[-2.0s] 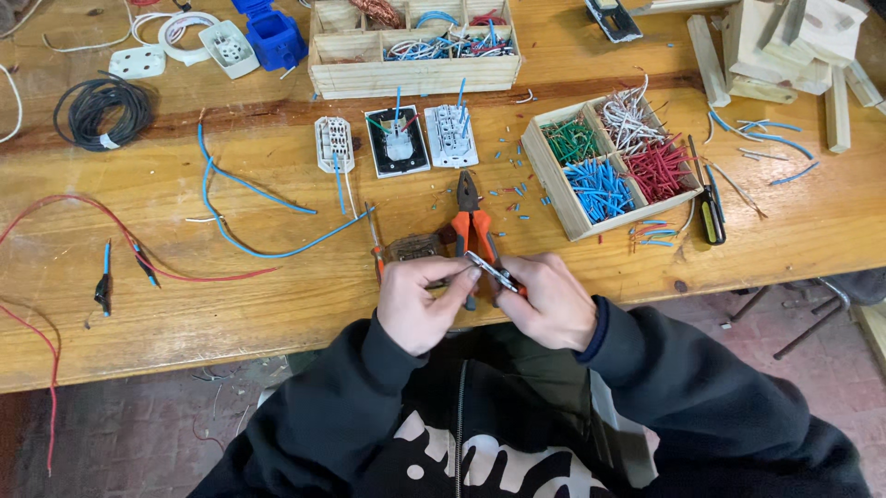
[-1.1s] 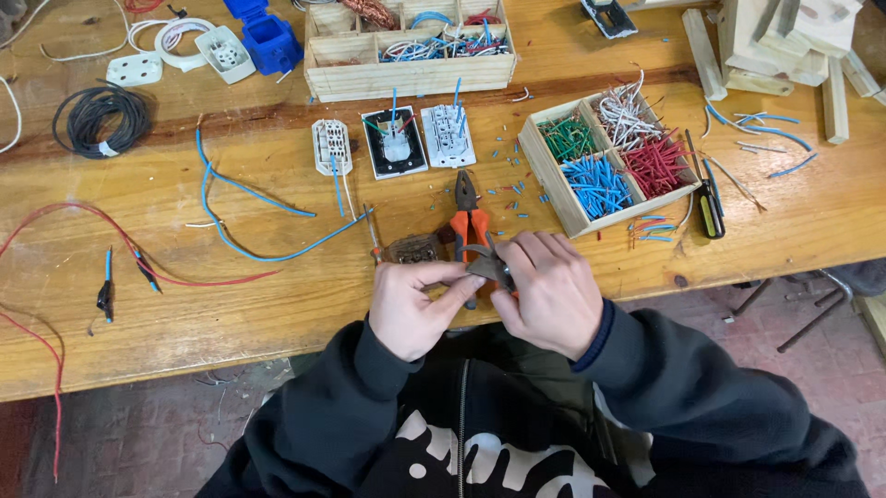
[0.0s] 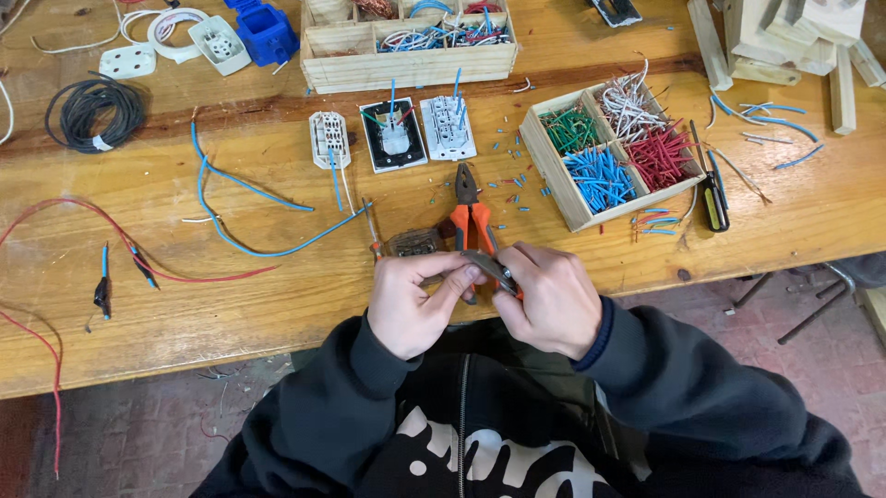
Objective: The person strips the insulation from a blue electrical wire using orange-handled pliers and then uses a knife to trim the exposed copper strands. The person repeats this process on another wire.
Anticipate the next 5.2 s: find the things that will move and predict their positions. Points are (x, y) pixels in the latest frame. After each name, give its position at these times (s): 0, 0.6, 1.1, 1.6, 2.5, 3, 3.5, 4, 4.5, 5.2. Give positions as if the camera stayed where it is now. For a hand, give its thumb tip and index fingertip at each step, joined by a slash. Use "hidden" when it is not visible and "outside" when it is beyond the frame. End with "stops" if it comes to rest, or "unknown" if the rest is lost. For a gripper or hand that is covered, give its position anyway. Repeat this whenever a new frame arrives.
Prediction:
orange-handled pruning shears: (507, 278) (512, 272) (511, 271) (575, 276) (527, 360) (505, 318) (491, 310) (484, 311) (480, 295) (479, 295)
short wire piece with copper tip: hidden hidden hidden (448, 228) (465, 284) (459, 283) (470, 284) (469, 289) hidden hidden
left hand: (476, 266)/(487, 269) (480, 252)/(494, 259) (479, 249)/(491, 253) (447, 242)/(460, 235) (459, 292)/(464, 268) (457, 292)/(459, 287) (462, 294)/(466, 285) (460, 292)/(467, 285) (452, 273)/(457, 279) (452, 271)/(460, 279)
right hand: (504, 285)/(501, 274) (511, 283)/(510, 287) (508, 280)/(506, 283) (556, 311)/(530, 288) (514, 394)/(489, 349) (501, 342)/(500, 274) (490, 328)/(491, 270) (492, 330)/(481, 275) (480, 337)/(453, 288) (480, 331)/(458, 290)

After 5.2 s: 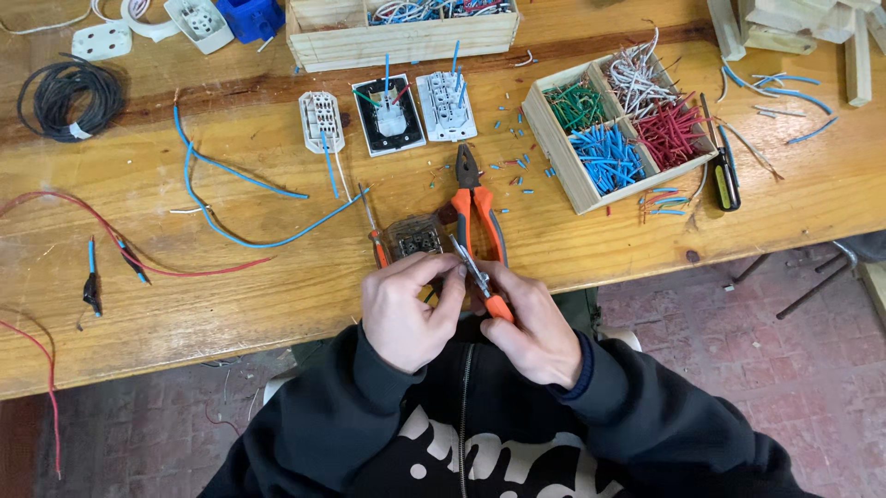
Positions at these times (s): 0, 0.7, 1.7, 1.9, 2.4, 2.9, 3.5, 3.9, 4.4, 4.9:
right hand: (486, 323)/(462, 280) (490, 317)/(470, 287) (493, 315)/(472, 286) (493, 313)/(476, 291) (498, 320)/(476, 294) (498, 321)/(483, 307) (500, 319)/(482, 303) (499, 319)/(486, 305) (500, 318)/(483, 302) (500, 316)/(478, 300)

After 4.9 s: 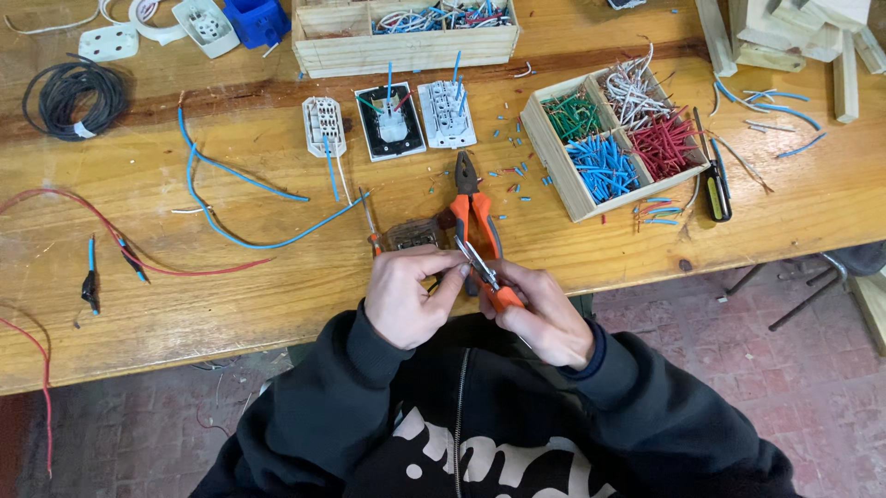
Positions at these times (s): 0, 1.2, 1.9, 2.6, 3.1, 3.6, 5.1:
orange-handled pruning shears: (491, 281) (527, 261) (525, 260) (521, 258) (520, 258) (519, 258) (515, 265)
left hand: (462, 263)/(474, 265) (502, 240)/(512, 245) (496, 238)/(506, 246) (493, 236)/(503, 242) (492, 234)/(503, 241) (491, 236)/(500, 240) (486, 240)/(497, 244)
right hand: (498, 317)/(476, 301) (531, 297)/(512, 277) (534, 296)/(503, 266) (529, 291)/(502, 251) (528, 289)/(504, 259) (520, 285)/(513, 276) (526, 300)/(518, 286)

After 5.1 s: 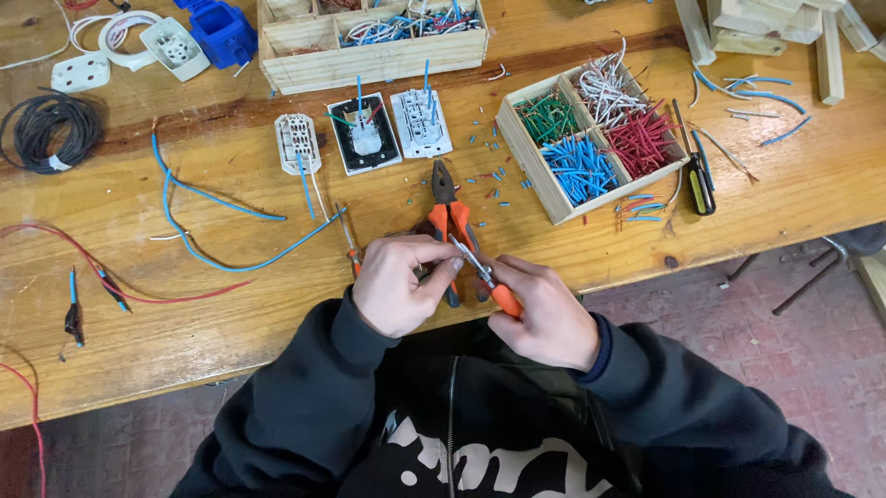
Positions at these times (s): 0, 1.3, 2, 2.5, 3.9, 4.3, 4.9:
orange-handled pruning shears: (489, 277) (494, 270) (530, 319) (553, 336) (564, 335) (549, 356) (535, 367)
short wire piece with copper tip: hidden hidden hidden hidden hidden (527, 335) (504, 352)
left hand: (456, 254)/(468, 257) (460, 249)/(465, 251) (507, 300)/(509, 302) (537, 327)/(551, 330) (538, 323)/(547, 326) (518, 335)/(529, 337) (502, 351)/(511, 359)
right hand: (502, 311)/(492, 298) (501, 296)/(486, 264) (543, 355)/(525, 328) (563, 370)/(560, 322) (580, 365)/(563, 337) (554, 374)/(532, 326) (528, 376)/(528, 339)

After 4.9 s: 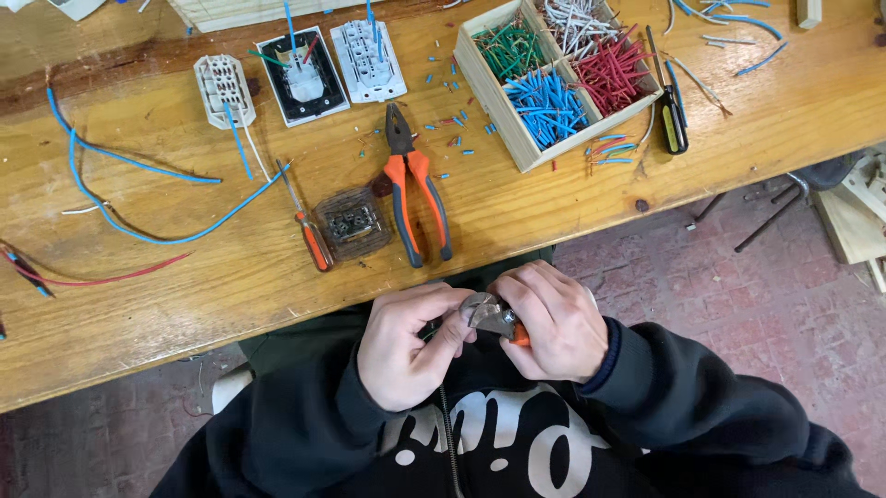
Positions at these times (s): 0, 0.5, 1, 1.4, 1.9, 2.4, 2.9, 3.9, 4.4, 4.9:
orange-handled pruning shears: (507, 321) (500, 314) (497, 306) (481, 279) (483, 276) (464, 279) (458, 266) (466, 242) (459, 237) (459, 241)
short wire piece with copper tip: (472, 307) (462, 305) (452, 299) (444, 267) (436, 261) (432, 256) hidden hidden hidden hidden
left hand: (469, 307)/(480, 314) (461, 306)/(471, 305) (457, 291)/(467, 309) (437, 269)/(449, 282) (419, 265)/(436, 270) (421, 259)/(437, 259) (421, 242)/(430, 252) (429, 230)/(446, 252) (424, 212)/(432, 223) (430, 225)/(441, 225)
right hand: (498, 330)/(498, 292) (502, 314)/(484, 286) (504, 309)/(479, 282) (497, 301)/(459, 271) (490, 292)/(463, 254) (466, 290)/(448, 252) (461, 283)/(440, 244) (468, 247)/(450, 210) (464, 253)/(450, 210) (461, 260)/(443, 214)

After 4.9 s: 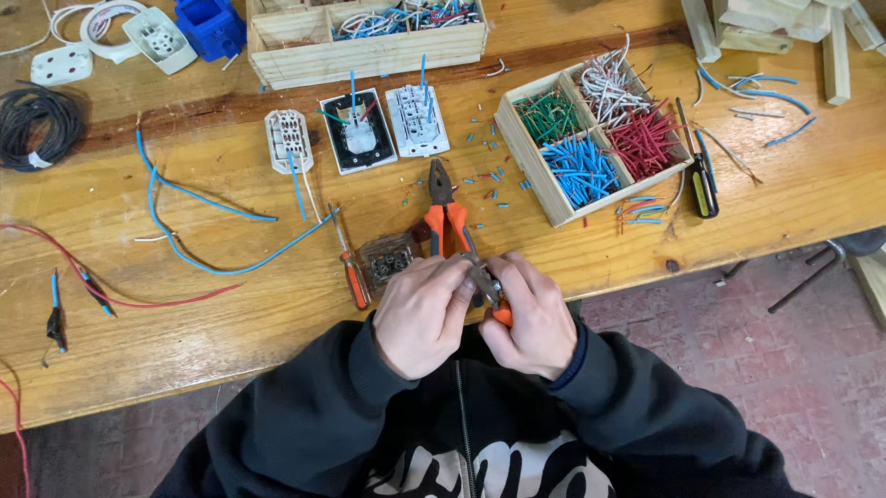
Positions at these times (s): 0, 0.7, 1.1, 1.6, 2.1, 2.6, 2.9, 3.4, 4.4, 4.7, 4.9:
orange-handled pruning shears: (493, 292) (492, 283) (493, 274) (508, 263) (504, 290) (501, 285) (507, 287) (502, 289) (490, 283) (488, 282) (497, 275)
short wire piece with copper tip: hidden (464, 261) (463, 255) (454, 242) (458, 255) (456, 250) (448, 245) (456, 254) (447, 252) stops
left hand: (470, 277)/(479, 277) (468, 261)/(470, 284) (468, 260)/(470, 284) (448, 241)/(459, 256) (455, 252)/(462, 274) (460, 255)/(464, 276) (445, 246)/(455, 266) (459, 256)/(466, 291) (450, 260)/(461, 283) (445, 257)/(456, 279) (443, 256)/(452, 276)
right hand: (494, 311)/(480, 266) (493, 315)/(471, 273) (488, 309)/(471, 280) (508, 295)/(486, 256) (512, 315)/(498, 305) (511, 311)/(505, 305) (514, 313)/(511, 311) (513, 309)/(486, 273) (503, 308)/(483, 290) (497, 309)/(486, 302) (499, 305)/(502, 306)

